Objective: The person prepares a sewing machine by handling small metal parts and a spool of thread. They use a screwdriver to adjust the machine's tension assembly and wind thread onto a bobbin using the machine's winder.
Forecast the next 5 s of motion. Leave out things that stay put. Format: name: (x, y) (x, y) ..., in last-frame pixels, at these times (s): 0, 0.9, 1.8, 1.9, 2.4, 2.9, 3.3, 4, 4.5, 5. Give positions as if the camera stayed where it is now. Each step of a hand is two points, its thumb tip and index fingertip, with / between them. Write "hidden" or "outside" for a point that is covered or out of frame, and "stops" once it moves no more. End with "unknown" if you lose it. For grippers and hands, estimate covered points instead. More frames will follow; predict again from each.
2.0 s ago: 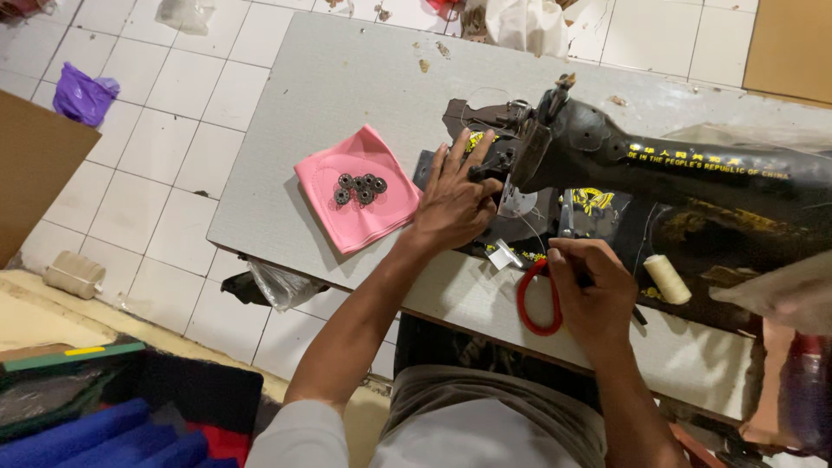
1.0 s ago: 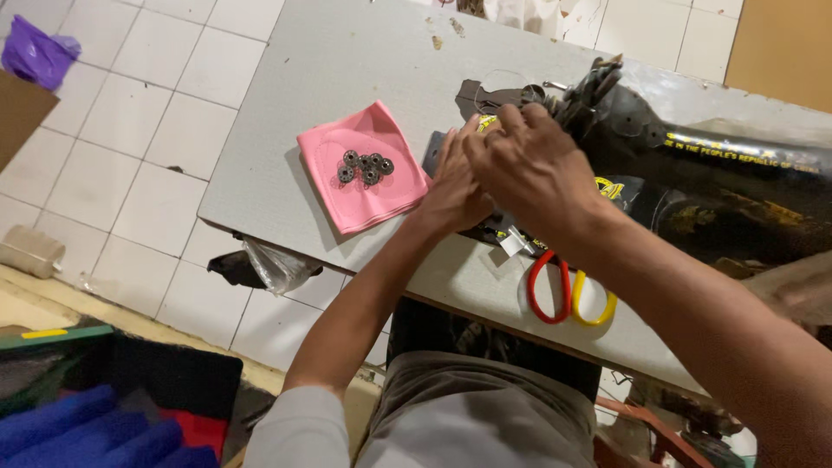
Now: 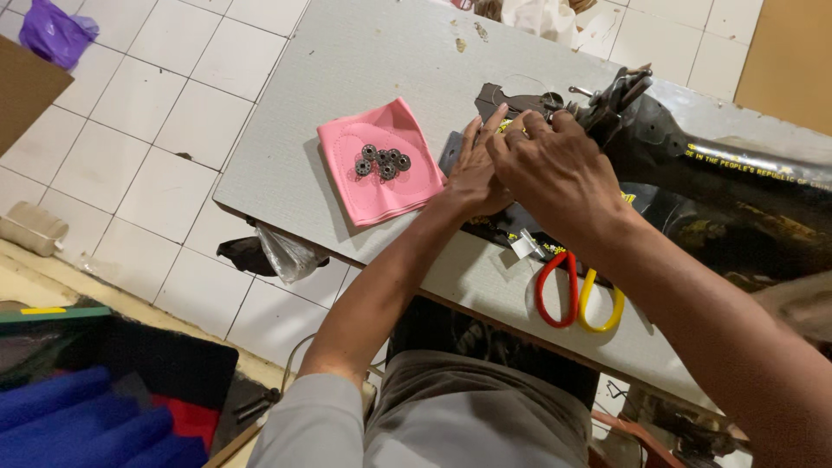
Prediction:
cream thread spool: (676, 284) (676, 284) (676, 284) (676, 284) (676, 284) (676, 284) (676, 284) (676, 284) (627, 326) (698, 322)
metal bobbin case: hidden hidden (459, 178) (447, 180) (305, 157) (309, 184) stops
left hand: (528, 182)/(533, 128) (510, 176)/(545, 145) (469, 195)/(471, 162) (448, 194)/(456, 165) (314, 157)/(304, 137) (328, 186)/(332, 184) (549, 288)/(562, 263) (597, 329)/(618, 282) (651, 347)/(675, 325) (609, 338)/(638, 293)
right hand: (524, 170)/(511, 143) (521, 165)/(510, 130) (515, 167)/(487, 120) (476, 201)/(464, 154) (491, 258)/(490, 241) (642, 313)/(664, 300) (633, 328)/(656, 314) (663, 313)/(695, 310) (604, 364)/(635, 345) (677, 322)/(726, 320)

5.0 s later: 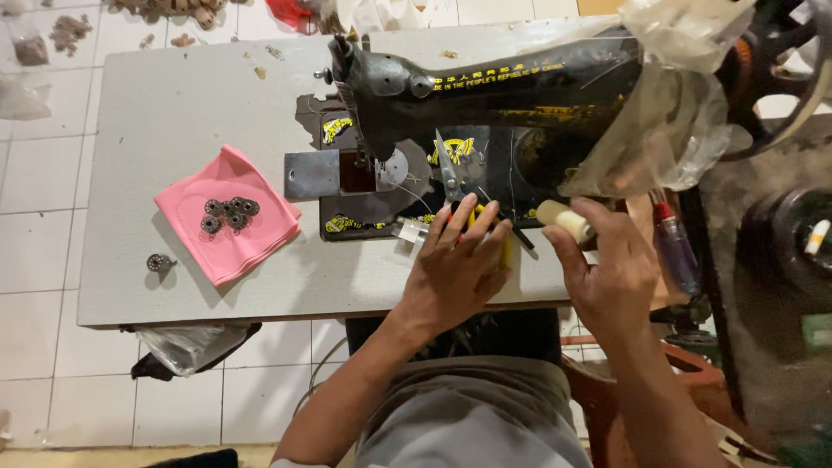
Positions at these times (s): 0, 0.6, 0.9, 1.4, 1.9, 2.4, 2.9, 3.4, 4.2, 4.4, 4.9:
cream thread spool: (564, 221) (544, 243) (553, 246) (567, 219) (543, 209) (538, 213) (559, 229) (591, 247) (511, 233) (499, 233) (521, 238)
red and yellow scissors: (458, 199) (458, 199) (458, 199) (456, 209) (457, 209) (455, 211) (456, 207) (496, 186) stops
small black screwdriver: (519, 234) (519, 234) (519, 234) (519, 234) (519, 234) (519, 234) (519, 234) (558, 220) hidden hidden hidden
left hand: (506, 271)/(507, 220) (517, 270)/(514, 234) (512, 260)/(511, 224) (504, 277)/(482, 213) (498, 274)/(464, 210) (495, 282)/(456, 215) (496, 275)/(459, 211) (525, 260)/(492, 188) (414, 232)/(426, 228) (455, 247)/(464, 235) (489, 264)/(485, 233)
right hand: (545, 229)/(578, 208) (575, 226)/(546, 228) (554, 242)/(544, 233) (544, 226)/(572, 205) (519, 204)/(540, 194) (512, 216)/(535, 206) (530, 221)/(551, 213) (562, 242)/(573, 235) (511, 222)/(503, 223) (516, 210)/(493, 223) (531, 224)/(521, 223)

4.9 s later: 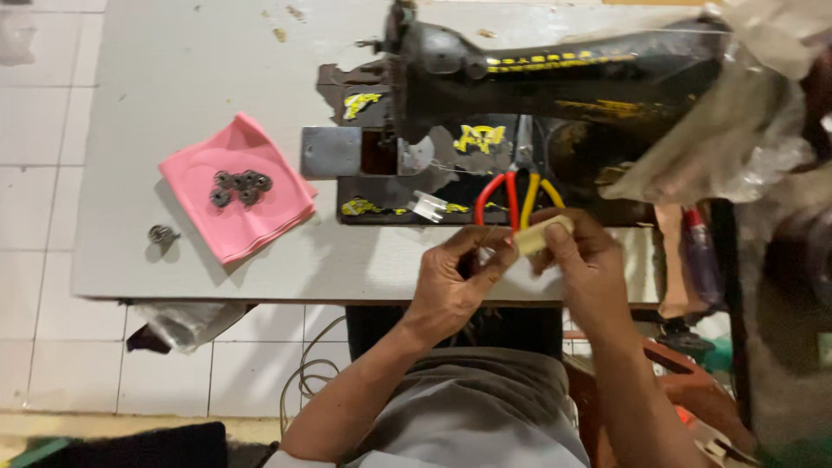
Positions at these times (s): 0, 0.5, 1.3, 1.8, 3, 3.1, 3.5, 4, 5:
cream thread spool: (542, 235) (598, 216) (550, 221) (597, 215) (563, 264) (558, 265) (506, 252) (477, 240) (658, 210)
red and yellow scissors: (523, 179) (515, 185) (495, 179) (485, 177) (508, 161) stops
left hand: (510, 260)/(507, 227) (495, 254)/(503, 223) (480, 251)/(472, 238) (476, 249)/(468, 236) (562, 295)/(551, 248) (545, 292)/(538, 247) (505, 277)/(514, 252) (474, 263)/(477, 236) (512, 262)/(526, 273)
right hand: (557, 222)/(544, 219) (586, 221)/(605, 202) (544, 221)/(561, 203) (569, 222)/(598, 208) (554, 266)/(554, 253) (537, 275)/(546, 255) (507, 293)/(508, 259) (485, 256)/(482, 218) (678, 200)/(666, 183)

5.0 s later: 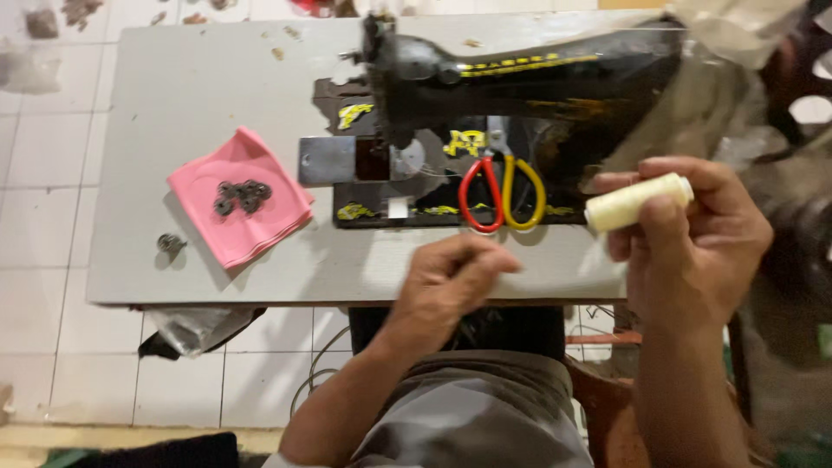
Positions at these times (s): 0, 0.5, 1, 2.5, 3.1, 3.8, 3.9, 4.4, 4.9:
cream thread spool: (637, 203) (619, 237) (583, 263) hidden hidden hidden hidden hidden hidden
left hand: (500, 260)/(515, 270) (563, 251)/(571, 212) (511, 250)/(499, 251) (378, 249)/(378, 258) (392, 254)/(391, 258) (411, 262)/(408, 259) (393, 248)/(388, 248) (357, 250)/(356, 240) (230, 195)/(214, 194)
right hand: (653, 192)/(644, 177) (633, 230)/(644, 187) (595, 258)/(587, 237) (530, 443)/(510, 400) (535, 432)/(496, 396) (388, 213)/(373, 209) (452, 155)/(432, 159) (380, 257)/(374, 234) (395, 204)/(396, 195)

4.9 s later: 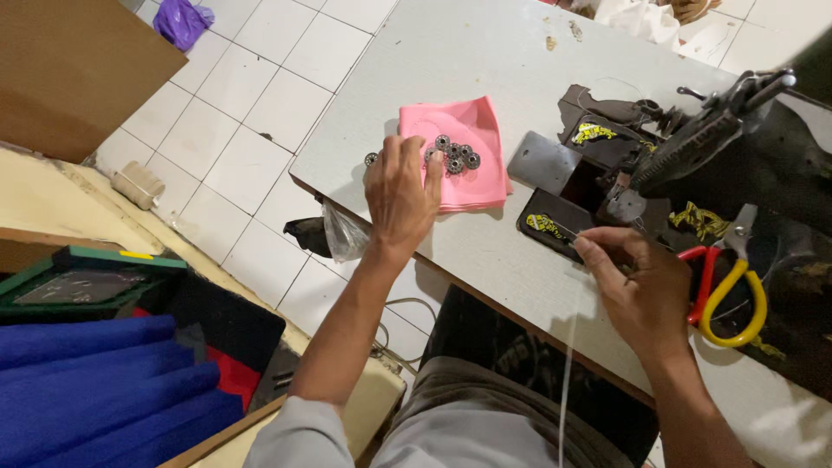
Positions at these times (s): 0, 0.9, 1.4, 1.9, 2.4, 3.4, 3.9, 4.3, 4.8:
metal bobbin: (432, 156) (740, 374) (805, 446) (784, 441) (753, 421) (770, 341) (650, 290) (735, 436) outside
red and yellow scissors: (728, 264) (728, 264) (728, 264) (728, 264) (728, 264) (728, 264) (704, 283) (773, 354) (773, 354)
left hand: (440, 155)/(427, 148) (723, 377)/(791, 343) (760, 435)/(811, 442) (763, 433)/(771, 425) (750, 415)/(738, 408) (753, 315)/(767, 324) (642, 277)/(650, 280) (744, 416)/(737, 414) outside
right hand: (583, 244)/(587, 235) (734, 393)/(750, 384) (768, 442)/(784, 437) (771, 454)/(778, 444) (778, 458)/(794, 455) (707, 433)/(718, 427) (667, 302)/(710, 318) outside outside

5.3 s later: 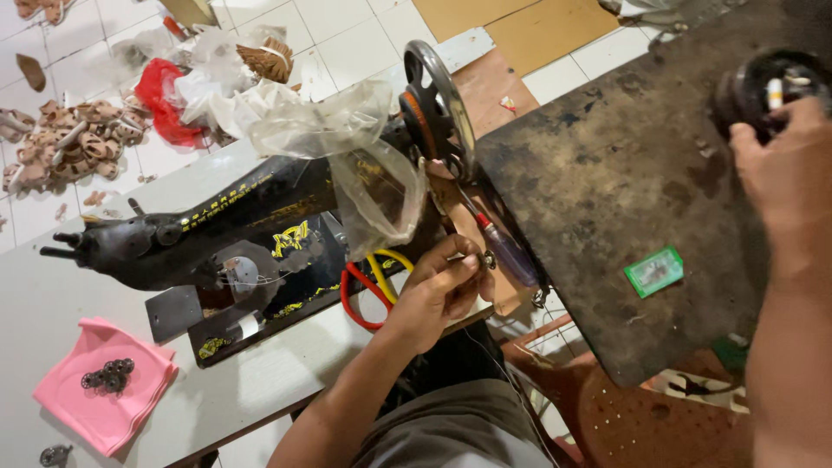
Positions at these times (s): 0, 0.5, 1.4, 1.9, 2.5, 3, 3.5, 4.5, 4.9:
metal bobbin: (487, 260) (491, 234) (488, 222) (490, 225) (494, 226) (473, 193) (470, 196) (470, 196) (472, 188)
small black screwdriver: hidden hidden (520, 221) (514, 225) (507, 226) (483, 191) (478, 195) hidden hidden
round black ashtray: (777, 96) (779, 80) (746, 92) (746, 92) hidden hidden hidden hidden hidden
left hand: (471, 260)/(474, 264) (478, 242)/(486, 250) (472, 221)/(484, 224) (472, 224)/(480, 229) (475, 224)/(485, 225) (453, 211)/(487, 220) (460, 230)/(485, 236) (468, 241)/(486, 251) (471, 238)/(488, 250)
right hand: (740, 129)/(773, 117) (751, 95)/(778, 78) (530, 231)/(532, 222) (525, 231)/(526, 220) (519, 231)/(516, 221) (490, 196)/(488, 182) (485, 193)/(484, 185) (486, 193)/(487, 189) (493, 183)/(490, 180)

